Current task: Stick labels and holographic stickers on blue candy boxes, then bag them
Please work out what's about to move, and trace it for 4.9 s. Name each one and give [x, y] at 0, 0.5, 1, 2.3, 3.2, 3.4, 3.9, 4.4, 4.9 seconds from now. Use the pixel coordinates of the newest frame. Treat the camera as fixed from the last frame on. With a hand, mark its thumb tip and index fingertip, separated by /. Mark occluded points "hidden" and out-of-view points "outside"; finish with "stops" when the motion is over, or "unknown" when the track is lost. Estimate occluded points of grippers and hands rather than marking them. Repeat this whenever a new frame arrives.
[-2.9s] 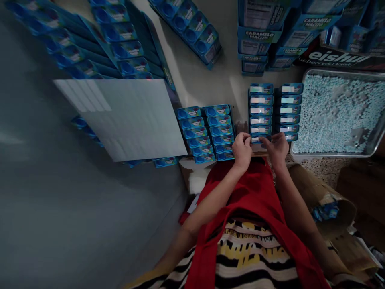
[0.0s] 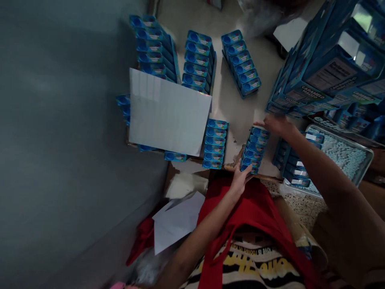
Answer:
holographic sticker sheet: [168, 112] [168, 112] [168, 112] [168, 112] [169, 116] [170, 118] [164, 119] [160, 110] [164, 107]
holographic sticker strip: [279, 162] [261, 139] [258, 138] [260, 133] stops
holographic sticker strip: hidden hidden hidden hidden hidden hidden hidden [160, 104] [237, 147]
left hand: [254, 165]/[245, 161] [250, 132]/[252, 136] [251, 134]/[248, 129] [245, 121]/[245, 117] [140, 68]/[143, 72] [140, 69]/[139, 73] [131, 69]/[132, 74] [141, 66]/[139, 65] [235, 140]/[230, 143]

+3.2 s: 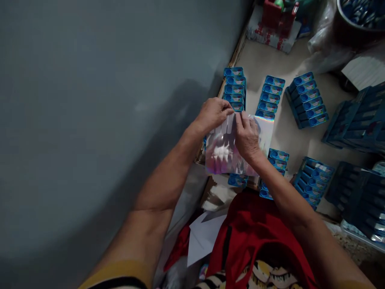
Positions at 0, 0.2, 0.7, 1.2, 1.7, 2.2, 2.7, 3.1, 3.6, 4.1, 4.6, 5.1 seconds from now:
holographic sticker strip: hidden hidden hidden [255, 146] [305, 183] [313, 174] [312, 173] [311, 173] [316, 174] stops
holographic sticker strip: hidden hidden hidden hidden hidden hidden hidden [315, 184] [321, 193] [310, 182] stops
left hand: [232, 111]/[233, 114] [232, 111]/[230, 115] [229, 114]/[229, 117] [241, 114]/[235, 111] [305, 177]/[296, 177] [307, 171]/[306, 171] [305, 169]/[306, 170] [303, 167]/[297, 164] [324, 191]/[312, 191] [305, 177]/[301, 179] [306, 177]/[298, 176] [244, 123]/[235, 111]
right hand: [238, 126]/[233, 114] [236, 138]/[232, 131] [235, 134]/[231, 133] [259, 151]/[260, 153] [314, 186]/[309, 188] [321, 174]/[316, 177] [320, 175]/[316, 178] [322, 174]/[326, 180] [332, 181]/[330, 185] [318, 183]/[327, 182] [319, 182]/[328, 184] [264, 138]/[261, 131]

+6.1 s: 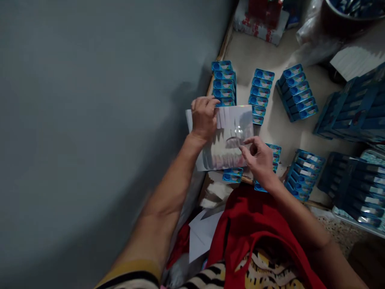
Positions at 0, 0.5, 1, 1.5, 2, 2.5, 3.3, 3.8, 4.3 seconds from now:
holographic sticker strip: [233, 140] [291, 179] [300, 182] [297, 178] [304, 180] stops
holographic sticker strip: hidden [299, 200] [304, 200] [309, 199] [313, 198] [300, 193] [296, 186] hidden hidden
left hand: [220, 109]/[221, 109] [291, 174]/[281, 174] [295, 178]/[294, 180] [293, 174]/[290, 175] [312, 194]/[302, 193] [293, 187]/[291, 189] [295, 183]/[287, 180] [232, 119]/[223, 109] [223, 112]/[224, 113]
right hand: [241, 146]/[242, 145] [297, 185]/[295, 188] [308, 183]/[306, 185] [303, 178]/[306, 181] [318, 184]/[320, 192] [307, 192]/[313, 190] [306, 186]/[313, 186] [255, 130]/[250, 122] [233, 115]/[229, 106]

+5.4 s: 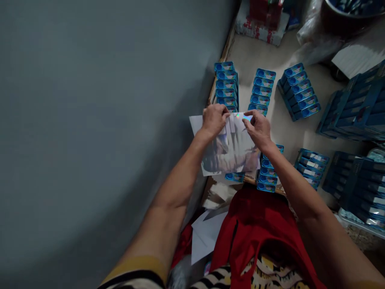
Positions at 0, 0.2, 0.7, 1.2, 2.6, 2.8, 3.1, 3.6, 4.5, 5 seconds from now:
row of blue candy boxes: [310, 169] [310, 169] [310, 169] [310, 169] [311, 172] [331, 169] stops
row of blue candy boxes: [269, 170] [269, 170] [269, 170] [269, 170] [269, 170] [269, 170] [269, 170] [279, 164] [298, 162] [298, 162]
holographic sticker strip: [245, 118] [251, 140] [291, 171] [299, 194] hidden hidden hidden hidden hidden hidden
left hand: [228, 114]/[229, 115] [232, 113]/[229, 111] [293, 170]/[283, 171] [294, 190]/[293, 195] [308, 166]/[303, 158] [325, 166]/[322, 156] [304, 184]/[301, 174] unknown
right hand: [243, 120]/[244, 115] [251, 142]/[257, 127] [300, 176]/[305, 168] [306, 194]/[313, 196] [318, 173]/[313, 167] [333, 170]/[332, 166] [321, 176]/[330, 167] [276, 138]/[277, 142] [248, 124]/[255, 128] [250, 125]/[254, 127]

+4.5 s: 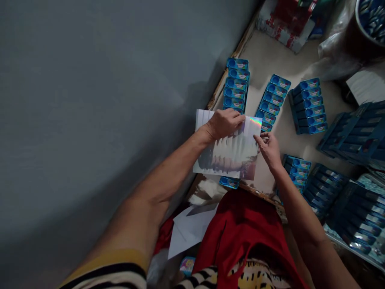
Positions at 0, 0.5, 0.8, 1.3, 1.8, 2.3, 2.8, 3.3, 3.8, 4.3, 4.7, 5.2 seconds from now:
holographic sticker strip: hidden hidden hidden hidden hidden hidden hidden [264, 155] [297, 178] [296, 163] [294, 162] [299, 163]
right hand: [254, 133]/[259, 137] [255, 134]/[259, 136] [256, 134]/[259, 139] [252, 140]/[255, 146] [254, 145]/[256, 150] [258, 142]/[261, 140] [244, 121]/[244, 124] [271, 156]/[271, 161] [305, 178]/[302, 180] [303, 161]/[301, 164] [301, 162]/[301, 165] [312, 164]/[317, 158]

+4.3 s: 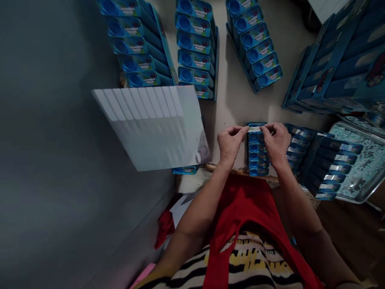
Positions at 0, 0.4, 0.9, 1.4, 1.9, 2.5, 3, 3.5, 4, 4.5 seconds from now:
holographic sticker sheet: [156, 127] [156, 127] [156, 127] [158, 136] [158, 136] [154, 134] [157, 134] [159, 126] stops
holographic sticker strip: hidden hidden hidden hidden [192, 117] [200, 122] [209, 135] [219, 151] hidden hidden
holographic sticker strip: hidden hidden hidden hidden hidden hidden hidden [214, 125] [257, 153] [254, 141]
left hand: [249, 126]/[247, 130] [250, 125]/[247, 129] [204, 104]/[201, 103] [168, 84]/[168, 90] [165, 87]/[166, 91] [179, 87]/[182, 97] [188, 89]/[189, 99] [186, 79]/[181, 78] [254, 152]/[247, 153] [248, 138]/[245, 143]
right hand: [264, 125]/[263, 130] [263, 127]/[264, 131] [273, 127]/[280, 117] [175, 90]/[168, 77] [188, 126]/[192, 126] [193, 118]/[196, 116] [201, 112]/[198, 93] [210, 125]/[217, 126] [264, 153]/[265, 153] [262, 138]/[261, 139]

